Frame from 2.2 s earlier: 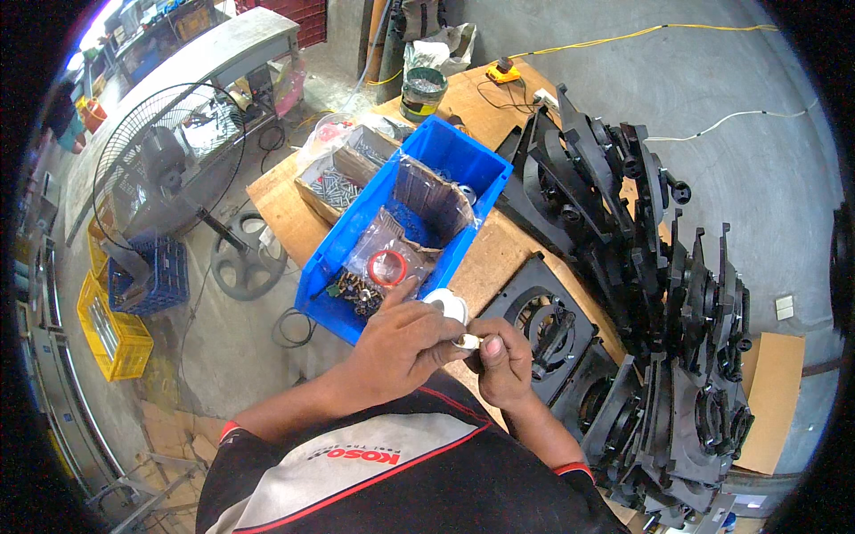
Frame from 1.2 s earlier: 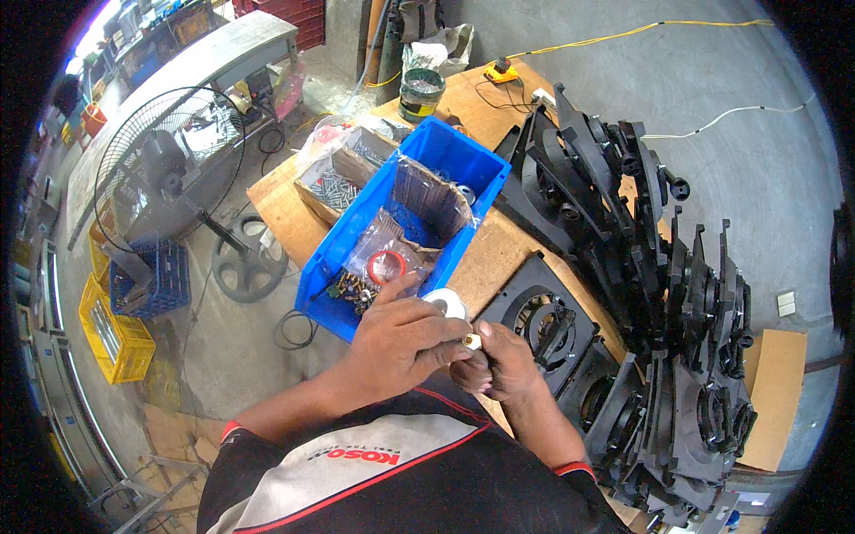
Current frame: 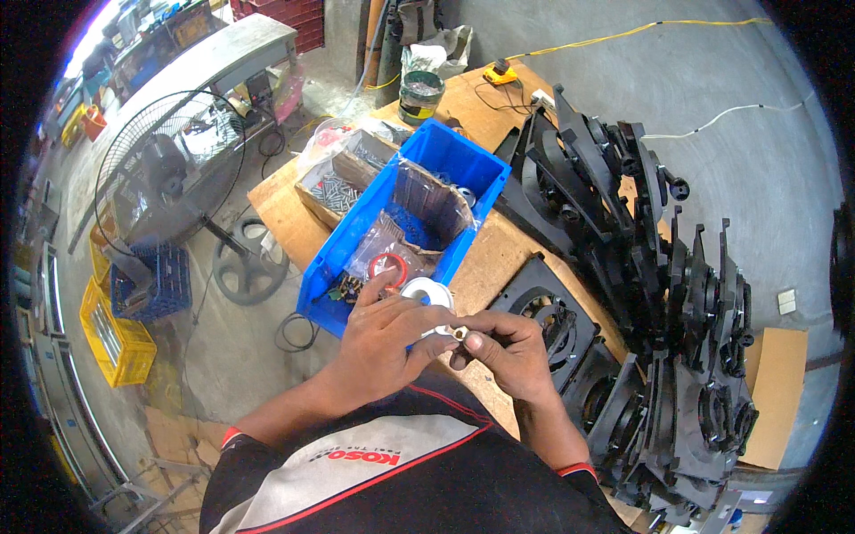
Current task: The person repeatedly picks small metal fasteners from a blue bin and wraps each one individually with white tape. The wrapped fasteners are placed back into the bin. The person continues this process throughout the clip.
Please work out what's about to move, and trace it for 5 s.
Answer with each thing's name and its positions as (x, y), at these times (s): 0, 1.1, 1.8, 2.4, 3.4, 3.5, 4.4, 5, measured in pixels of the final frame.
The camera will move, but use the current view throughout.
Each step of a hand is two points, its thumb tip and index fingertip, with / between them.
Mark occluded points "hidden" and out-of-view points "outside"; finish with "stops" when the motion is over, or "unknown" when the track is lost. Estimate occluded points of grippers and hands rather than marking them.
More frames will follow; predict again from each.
white thread tape roll: (426, 296) (438, 306) (442, 305) hidden (434, 314) (437, 320) (436, 315) (436, 346)
brass fitting wrapped in white tape: (460, 334) (470, 334) (459, 346) (471, 333) (472, 360) (474, 362) (468, 355) (464, 376)
left hand: (448, 340)/(451, 321) (458, 350)/(453, 332) (445, 354)/(451, 328) (447, 355)/(440, 342) (450, 366)/(458, 348) (451, 367)/(456, 351) (450, 364)/(472, 348) (448, 385)/(454, 368)
right hand: (462, 339)/(449, 325) (473, 341)/(460, 330) (475, 336)/(454, 367) (476, 336)/(472, 332) (486, 342)/(478, 380) (491, 346)/(480, 380) (473, 342)/(452, 351) (449, 389)/(461, 384)

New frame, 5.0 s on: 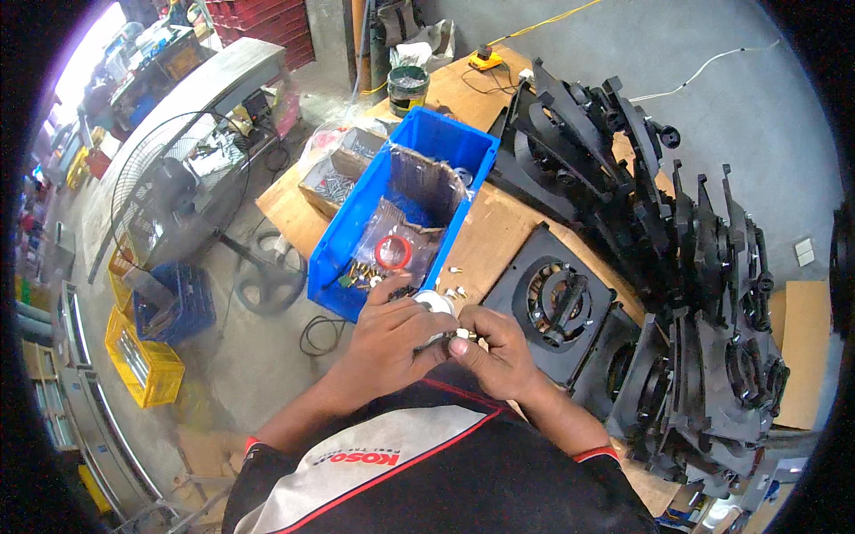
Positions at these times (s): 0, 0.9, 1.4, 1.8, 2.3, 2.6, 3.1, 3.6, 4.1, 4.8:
white thread tape roll: (433, 306) (452, 409) (439, 407) (298, 396) hidden hidden hidden hidden hidden hidden
brass fitting wrapped in white tape: (464, 334) (486, 435) (478, 340) (473, 285) (451, 285) hidden hidden hidden hidden hidden
left hand: (450, 346)/(452, 325) (457, 436)/(456, 423) (438, 434)/(439, 422) (307, 394)/(302, 391) (337, 413)/(330, 411) (325, 359)/(321, 357) (351, 286)/(348, 282) (325, 317)/(324, 315) (319, 316)/(317, 313) (337, 315)/(338, 312)
right hand: (447, 345)/(463, 344) (463, 444)/(468, 428) (480, 472)/(485, 461) (461, 287)/(469, 291) (450, 284)/(463, 279) (467, 280)/(472, 270) (455, 275)/(456, 269) (406, 288)/(412, 285) (419, 298)/(420, 293) (412, 287)/(405, 271)

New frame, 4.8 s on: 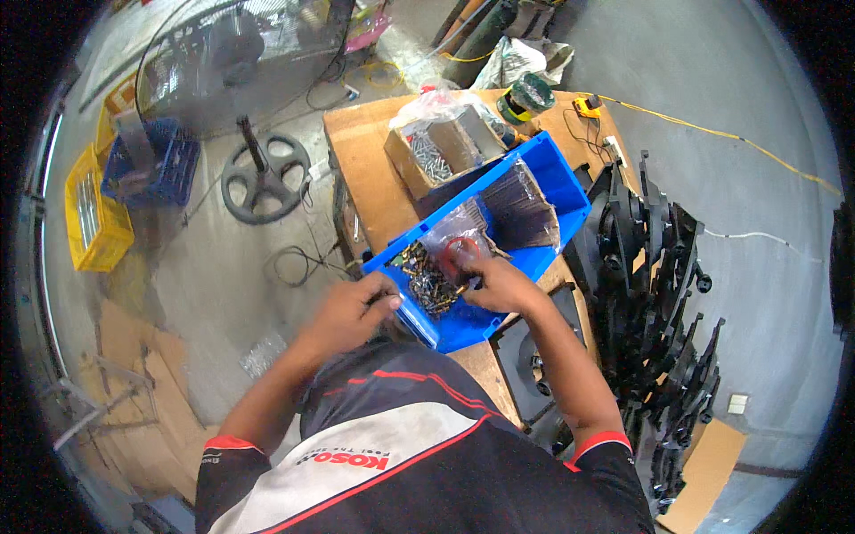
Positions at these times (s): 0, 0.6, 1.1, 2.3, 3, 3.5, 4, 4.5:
white thread tape roll: hidden hidden hidden (559, 394) (560, 394) (548, 390) (543, 395) (583, 399)
brass fitting: (464, 287) (472, 287) (505, 344) (555, 408) (555, 414) (543, 405) (543, 408) (575, 413)
left hand: (398, 305)/(392, 298) (444, 302)/(438, 294) (497, 346)/(496, 333) (546, 410)/(552, 406) (552, 416)/(556, 404) (546, 411)/(546, 395) (542, 404)/(534, 398) (577, 420)/(570, 401)
right hand: (467, 300)/(462, 278) (469, 296)/(474, 278) (498, 353)/(506, 334) (548, 414)/(555, 398) (552, 418)/(563, 397) (531, 407)/(541, 397) (535, 412)/(542, 401) (567, 419)/(575, 406)

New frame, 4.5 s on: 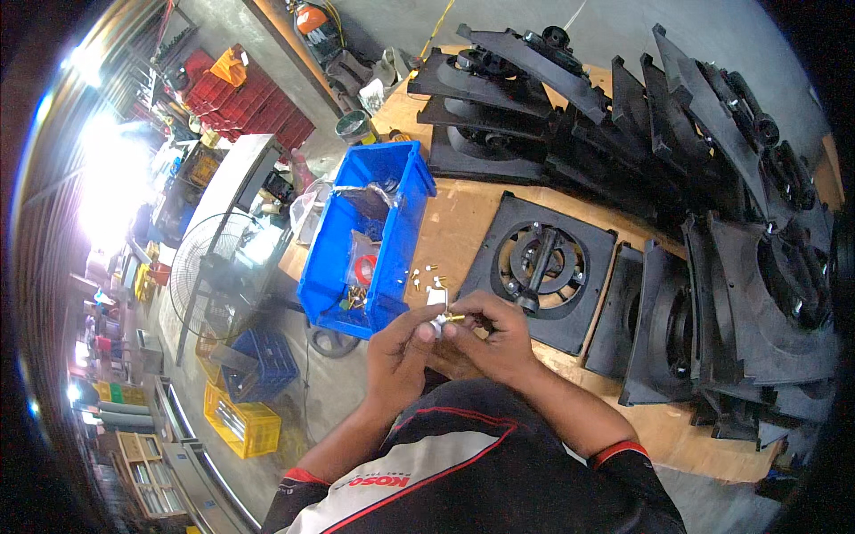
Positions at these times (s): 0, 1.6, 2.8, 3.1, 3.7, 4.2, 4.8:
white thread tape roll: (438, 299) (477, 287) (444, 315) (441, 312) (436, 318) (436, 335) (426, 333)
brass fitting: (456, 318) (505, 301) (477, 332) (472, 334) (471, 353) (465, 372) (454, 373)
left hand: (432, 326)/(436, 310) (487, 344)/(490, 304) (460, 351)/(463, 316) (458, 349)/(466, 312) (455, 361)/(459, 331) (447, 380)/(455, 360) (451, 390)/(442, 364)
right hand: (443, 331)/(448, 311) (494, 315)/(505, 297) (473, 341)/(478, 327) (467, 343)/(473, 331) (472, 356)/(475, 355) (463, 379)/(458, 366) (457, 378)/(452, 363)

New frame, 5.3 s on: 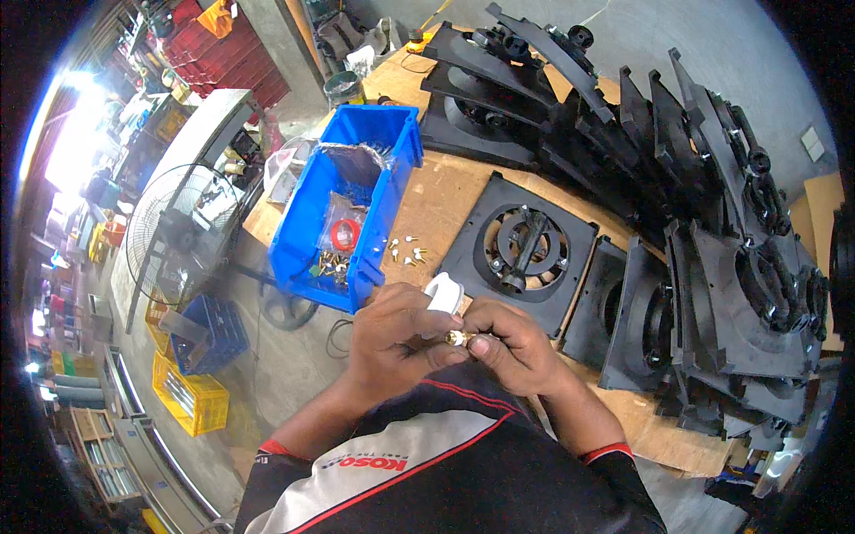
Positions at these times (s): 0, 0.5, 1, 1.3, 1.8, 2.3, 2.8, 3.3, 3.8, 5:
white thread tape roll: (444, 294) (452, 300) (459, 293) (457, 294) (445, 290) (456, 294) (453, 295) (447, 302) (430, 333) (447, 311)
brass fitting: (458, 339) (463, 340) (465, 318) (482, 326) (475, 320) (459, 320) (461, 316) (464, 315) (469, 322) (473, 302)
left hand: (466, 361)/(455, 324) (465, 357)/(459, 323) (462, 345)/(465, 302) (471, 344)/(476, 313) (463, 331)/(459, 304) (455, 331)/(457, 308) (457, 328)/(448, 312) (458, 329)/(447, 315) (462, 340)/(455, 329) (467, 322)/(466, 288)
right hand: (467, 344)/(465, 338) (475, 341)/(471, 339) (475, 314)/(465, 328) (491, 316)/(484, 345) (467, 331)/(468, 311) (471, 324)/(464, 331) (471, 319)/(467, 325) (474, 321)/(473, 325) (480, 325)/(474, 323) (475, 315)/(472, 304)

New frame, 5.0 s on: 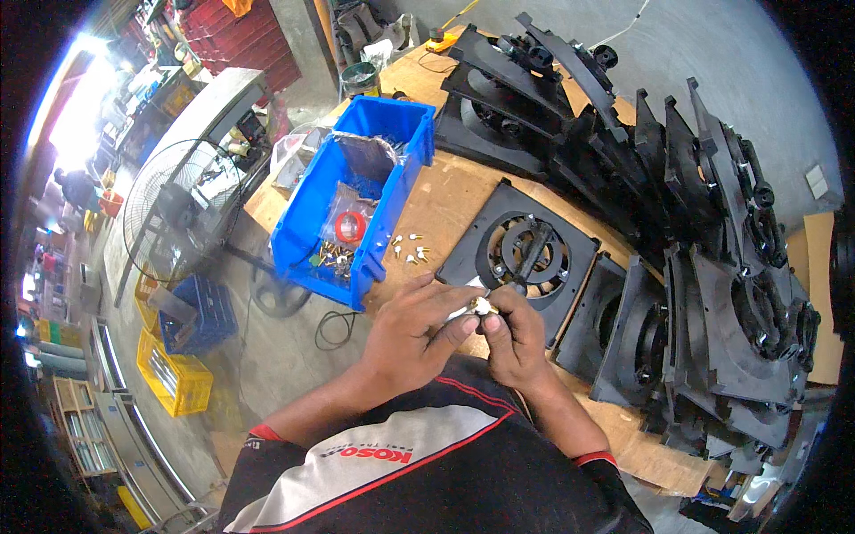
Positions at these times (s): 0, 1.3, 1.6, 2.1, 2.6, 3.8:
white thread tape roll: (457, 312) (452, 298) (459, 304) (465, 284) (461, 285) hidden
left hand: (476, 325)/(477, 291) (480, 329)/(471, 314) (485, 328)/(475, 316) (482, 319)/(483, 299) (477, 322)/(477, 300) (477, 336)/(467, 329)
right hand: (483, 319)/(480, 308) (496, 315)/(483, 316) (506, 310)/(490, 308) (509, 305)/(495, 333) (484, 321)/(486, 306) (498, 313)/(501, 304)

